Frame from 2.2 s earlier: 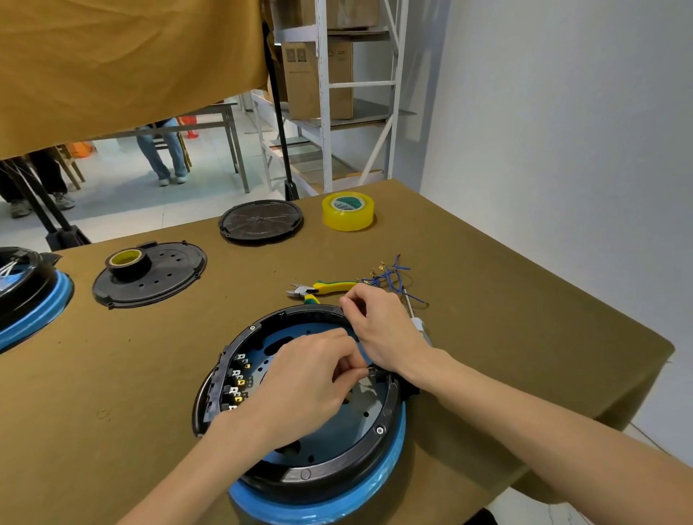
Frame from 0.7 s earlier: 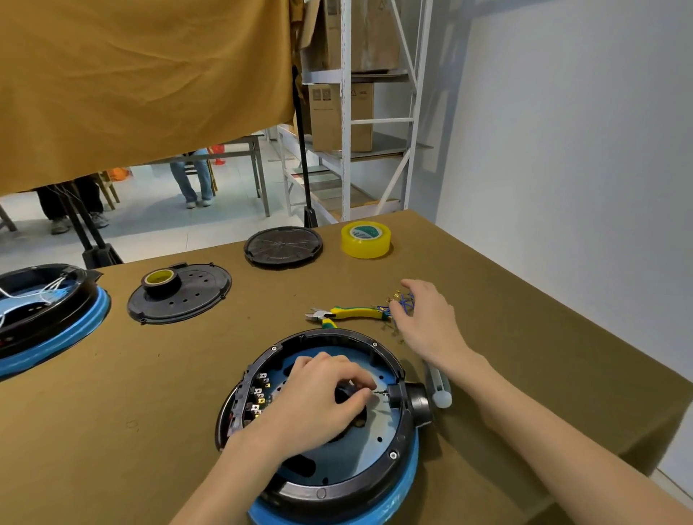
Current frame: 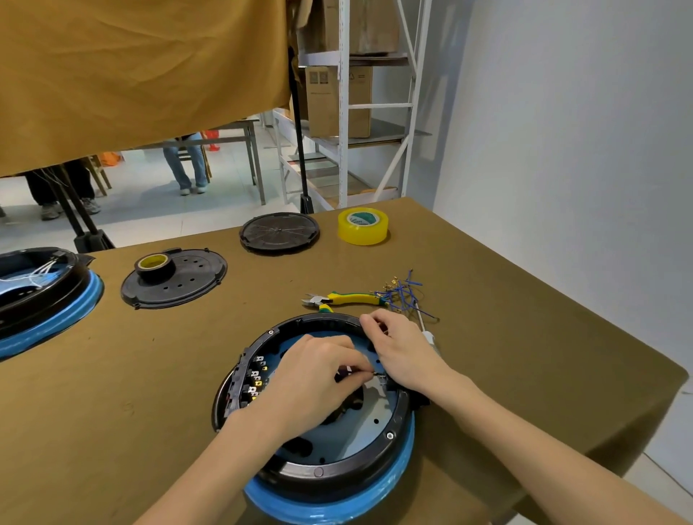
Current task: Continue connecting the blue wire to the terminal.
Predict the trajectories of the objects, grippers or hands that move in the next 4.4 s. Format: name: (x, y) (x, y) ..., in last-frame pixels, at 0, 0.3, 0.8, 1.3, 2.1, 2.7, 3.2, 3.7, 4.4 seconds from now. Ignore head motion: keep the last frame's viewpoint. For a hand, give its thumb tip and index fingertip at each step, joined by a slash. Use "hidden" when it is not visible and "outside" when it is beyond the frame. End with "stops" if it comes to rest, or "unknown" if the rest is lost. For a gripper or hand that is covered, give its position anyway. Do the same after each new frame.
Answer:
short blue wire: (374, 375) (375, 373) (373, 372) (372, 375) (364, 368) (371, 367) (360, 333) (350, 311) (386, 293)
left hand: (374, 368)/(376, 371) (370, 366)/(371, 370) (371, 369)/(372, 370) (370, 371)/(373, 371) (367, 373)/(371, 372) (379, 369)/(383, 371) (359, 338)/(377, 325) (340, 287)/(366, 275) (324, 331)/(334, 311)
right hand: (362, 312)/(363, 336) (378, 317)/(375, 330) (369, 371)/(374, 373) (369, 377)/(379, 374) (372, 380)/(375, 376) (402, 372)/(393, 352) (402, 353)/(395, 341) (350, 339)/(349, 324) (390, 279)/(386, 282)

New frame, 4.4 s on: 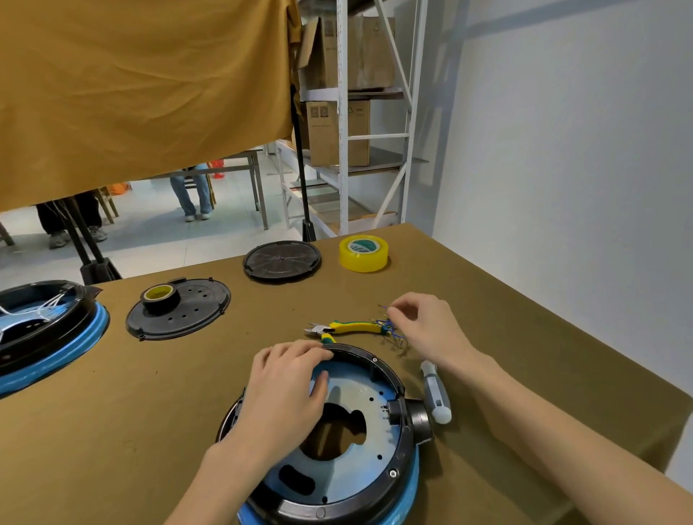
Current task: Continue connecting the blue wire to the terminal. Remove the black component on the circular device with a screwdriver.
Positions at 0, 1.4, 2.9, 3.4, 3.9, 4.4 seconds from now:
black and blue circular device: (322, 438) (335, 448) (313, 429) (322, 411) (322, 411) (327, 403)
screwdriver with gray-white handle: (430, 373) (430, 373) (430, 373) (436, 389) (446, 423) (457, 435)
left hand: (326, 363)/(336, 343) (301, 378)/(297, 343) (354, 480)/(339, 455) (372, 440)/(360, 411) (371, 443)/(358, 412) (377, 434)/(372, 402)
right hand: (391, 309)/(386, 312) (362, 383)/(375, 351) (370, 480)/(361, 434) (427, 390)/(441, 395) (418, 410)/(450, 429) (421, 422)/(474, 438)

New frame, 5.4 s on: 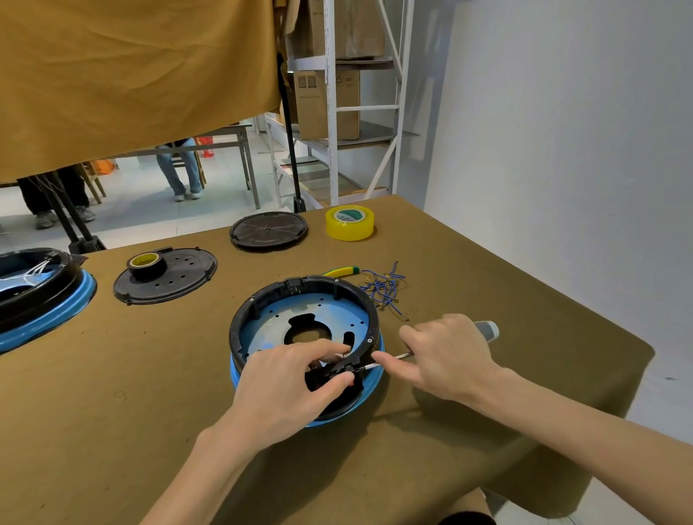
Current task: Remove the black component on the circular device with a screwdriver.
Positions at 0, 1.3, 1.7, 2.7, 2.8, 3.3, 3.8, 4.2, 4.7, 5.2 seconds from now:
screwdriver with gray-white handle: (428, 350) (424, 358) (427, 367) (435, 355) (428, 359) (433, 353) stops
black and red rocker switch: (344, 389) (344, 389) (344, 389) (344, 389) (344, 389) (351, 379) (350, 384) (350, 383) (353, 378) (354, 376)
left hand: (352, 366)/(351, 340) (352, 366)/(350, 347) (351, 366)/(350, 348) (353, 365)/(349, 355) (354, 364)/(349, 354) (335, 354)/(349, 348) (337, 358)/(352, 352) (338, 359)/(352, 357) (343, 367)/(354, 353) (344, 369)/(354, 354)
right hand: (375, 346)/(428, 355) (379, 342)/(425, 362) (386, 344)/(420, 367) (412, 337)/(419, 342) (399, 341)/(404, 342) (340, 385)/(371, 391) (344, 383)/(369, 395) (344, 378)/(371, 395) stops

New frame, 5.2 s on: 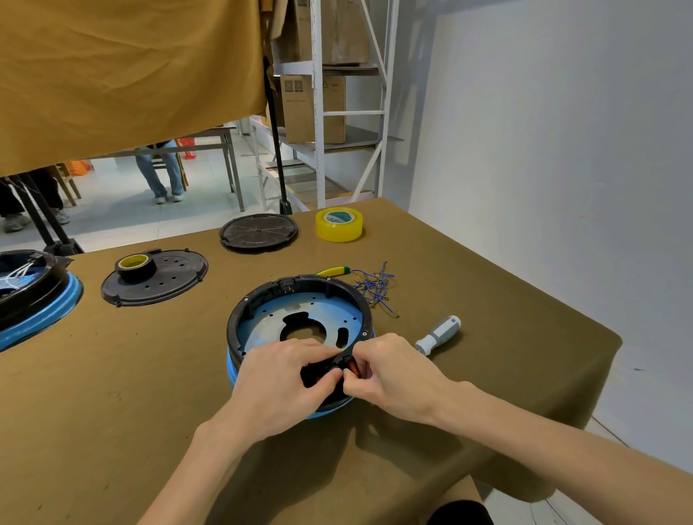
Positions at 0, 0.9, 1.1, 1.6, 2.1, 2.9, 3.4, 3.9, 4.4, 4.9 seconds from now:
screwdriver with gray-white handle: (426, 345) (426, 345) (426, 345) (426, 345) (426, 345) (426, 364) (420, 372) (416, 361) (409, 358) (398, 344)
black and red rocker switch: (353, 367) (353, 370) (375, 340) (407, 292) (397, 299) stops
left hand: (342, 361)/(350, 349) (341, 363)/(352, 343) (338, 354)/(350, 334) (339, 354)/(345, 338) (338, 354)/(344, 337) (327, 367)/(335, 349) (328, 368)/(333, 350) stops
right hand: (342, 369)/(366, 381) (345, 372)/(368, 385) (371, 346)/(398, 359) (403, 293)/(405, 292) (406, 299)/(396, 293) (408, 359)/(411, 369) (391, 365)/(410, 375) (389, 354)/(417, 367) (379, 358)/(419, 367) (367, 327)/(404, 352)

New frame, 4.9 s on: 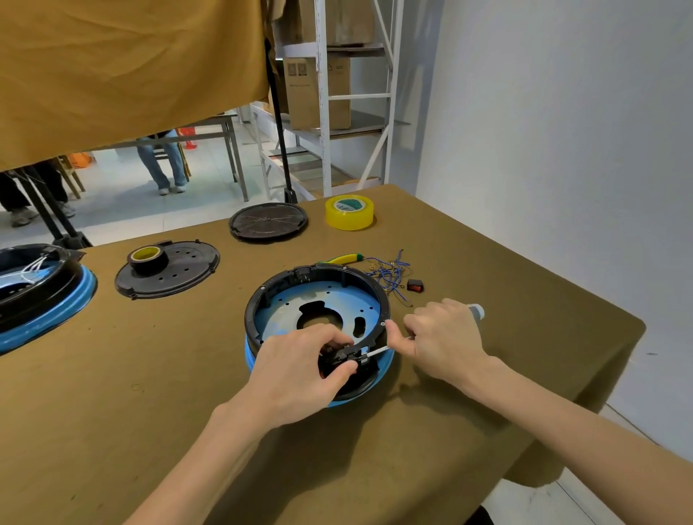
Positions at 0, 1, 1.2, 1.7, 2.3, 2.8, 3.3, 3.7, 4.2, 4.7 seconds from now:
black and red rocker switch: (350, 364) (350, 364) (350, 364) (350, 364) (350, 364) (350, 364) (350, 364) (346, 364) (350, 367) (367, 365)
left hand: (355, 359)/(351, 343) (342, 340)/(351, 333) (342, 338)/(353, 333) (349, 344)/(353, 335) (350, 342)/(353, 341) (349, 340)/(352, 345) (350, 340)/(351, 341) (345, 344)/(352, 344) (345, 354)/(351, 351) (341, 357)/(358, 335)
right hand: (388, 316)/(425, 342) (400, 311)/(425, 341) (407, 319)/(430, 343) (399, 305)/(423, 336) (388, 294)/(400, 309) (398, 309)/(403, 307) (384, 316)/(390, 327) (336, 365)/(360, 369) (343, 366)/(345, 348) (356, 363)/(358, 356)

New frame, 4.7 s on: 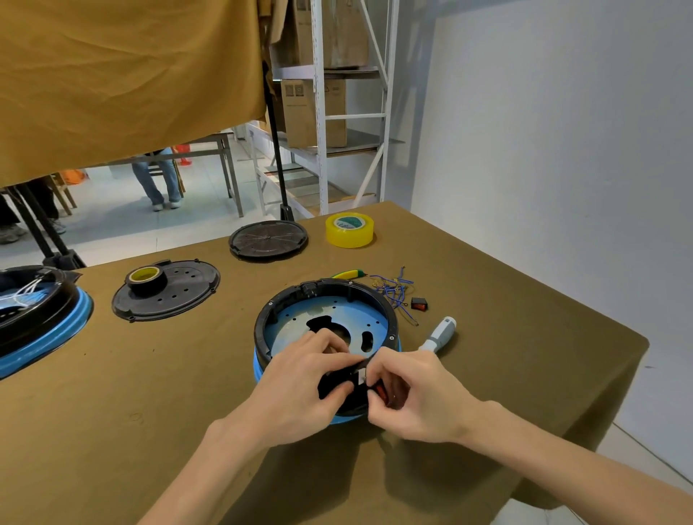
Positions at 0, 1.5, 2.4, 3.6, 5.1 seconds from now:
screwdriver with gray-white handle: (430, 346) (442, 382) (428, 386) (419, 349) (421, 367)
black and red rocker switch: (380, 391) (455, 315) stops
left hand: (351, 381)/(367, 357) (336, 380)/(340, 356) (335, 389)/(334, 377) (339, 389)/(341, 378) (331, 384)/(340, 375)
right hand: (367, 388)/(371, 381) (410, 358)/(431, 397) (394, 380)/(420, 401) (373, 369)/(408, 345) (376, 370)/(411, 365)

